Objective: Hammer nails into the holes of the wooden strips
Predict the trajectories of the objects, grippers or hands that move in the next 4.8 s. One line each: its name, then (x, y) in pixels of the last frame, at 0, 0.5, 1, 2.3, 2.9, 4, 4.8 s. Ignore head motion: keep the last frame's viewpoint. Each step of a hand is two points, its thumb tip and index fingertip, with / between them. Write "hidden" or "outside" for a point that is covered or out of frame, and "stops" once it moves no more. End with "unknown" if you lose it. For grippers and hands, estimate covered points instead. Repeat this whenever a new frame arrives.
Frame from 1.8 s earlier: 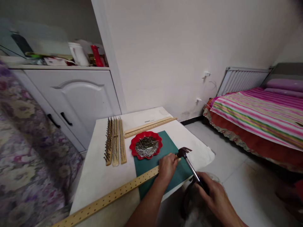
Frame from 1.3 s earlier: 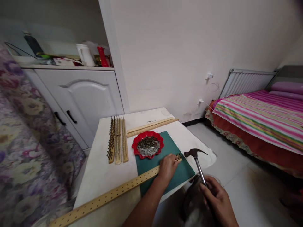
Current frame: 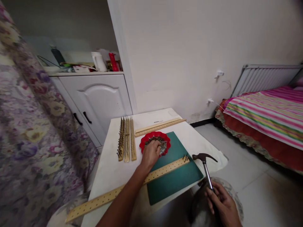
claw hammer: (207, 175) (208, 175) (209, 175) (195, 171) (211, 172) (210, 173) (211, 176)
metal nail: (160, 145) (176, 160) (181, 156) (181, 158) (181, 158) (184, 157) (184, 157)
left hand: (159, 148)/(162, 148) (174, 161)/(176, 164) (177, 160)/(180, 162) (180, 160)/(180, 161) (180, 161)/(180, 161) unknown
right hand: (207, 190)/(207, 184) (208, 189)/(208, 184) (209, 190)/(209, 184) (199, 185)/(194, 176) (210, 183)/(209, 180) (210, 187)/(210, 182) (209, 187)/(210, 181)

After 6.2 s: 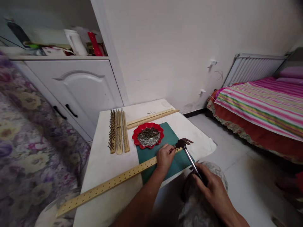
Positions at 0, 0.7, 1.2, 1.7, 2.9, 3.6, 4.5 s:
claw hammer: (191, 161) (196, 161) (202, 161) (199, 160) (198, 161) (200, 161) (185, 158)
left hand: (174, 150)/(175, 152) (174, 151)/(175, 152) (154, 144)/(157, 144) (146, 130)/(148, 132) (163, 153)/(166, 154) (168, 150)/(170, 150) (169, 151)/(170, 153)
right hand: (195, 175)/(190, 166) (197, 173)/(195, 166) (200, 173)/(201, 169) (198, 175)/(199, 169) (198, 173)/(198, 168) (199, 173)/(199, 169) (188, 172)/(184, 163)

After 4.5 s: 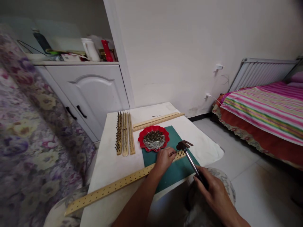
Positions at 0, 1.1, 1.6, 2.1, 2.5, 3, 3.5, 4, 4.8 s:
claw hammer: (192, 163) (206, 166) (206, 165) (205, 164) (206, 165) (206, 166) (206, 166) (197, 165) (196, 165)
metal nail: hidden hidden hidden hidden (166, 149) (175, 152) stops
left hand: (175, 155)/(176, 157) (169, 162)/(171, 158) (151, 138)/(153, 141) (153, 139)/(153, 141) (168, 149)/(167, 149) (176, 153)/(176, 154) stops
right hand: (195, 178)/(191, 168) (205, 179)/(206, 174) (206, 179)/(206, 174) (205, 179)/(205, 174) (206, 178)/(205, 173) (206, 177)/(205, 172) (206, 177)/(205, 173) (201, 179)/(197, 170) (200, 180)/(196, 171)

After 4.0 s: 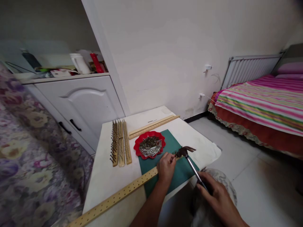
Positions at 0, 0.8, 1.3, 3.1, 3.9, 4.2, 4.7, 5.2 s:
claw hammer: (194, 169) (193, 169) (188, 167) (201, 166) stops
metal nail: hidden hidden hidden hidden (163, 152) (166, 154) (167, 155) (168, 156)
right hand: (198, 184)/(194, 174) (198, 184)/(193, 175) (195, 183)/(189, 173) (203, 180)/(201, 175) (201, 177)/(200, 173) stops

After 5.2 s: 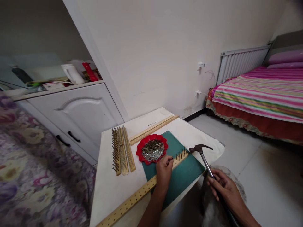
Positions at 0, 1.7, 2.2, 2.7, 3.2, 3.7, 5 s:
claw hammer: (207, 165) hidden hidden (206, 165) (205, 167) (206, 168) (193, 171)
metal nail: hidden hidden hidden (153, 145) (167, 171) (173, 164) (175, 161)
left hand: (173, 160)/(174, 161) (166, 161)/(167, 161) (152, 146)/(153, 147) (152, 146)/(152, 147) (164, 173)/(166, 174) (171, 166)/(175, 167) (174, 162)/(175, 166)

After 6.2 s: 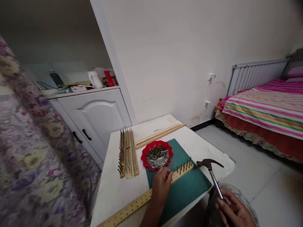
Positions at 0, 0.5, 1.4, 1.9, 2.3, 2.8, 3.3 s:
claw hammer: (215, 183) (214, 183) (212, 184) (212, 183) (212, 183) (204, 183) (188, 183)
left hand: (170, 171)/(171, 176) (158, 155)/(159, 156) (167, 172)/(168, 172) (168, 172)/(172, 174) (173, 172)/(175, 171) (174, 171)/(175, 174) (173, 172)/(175, 175)

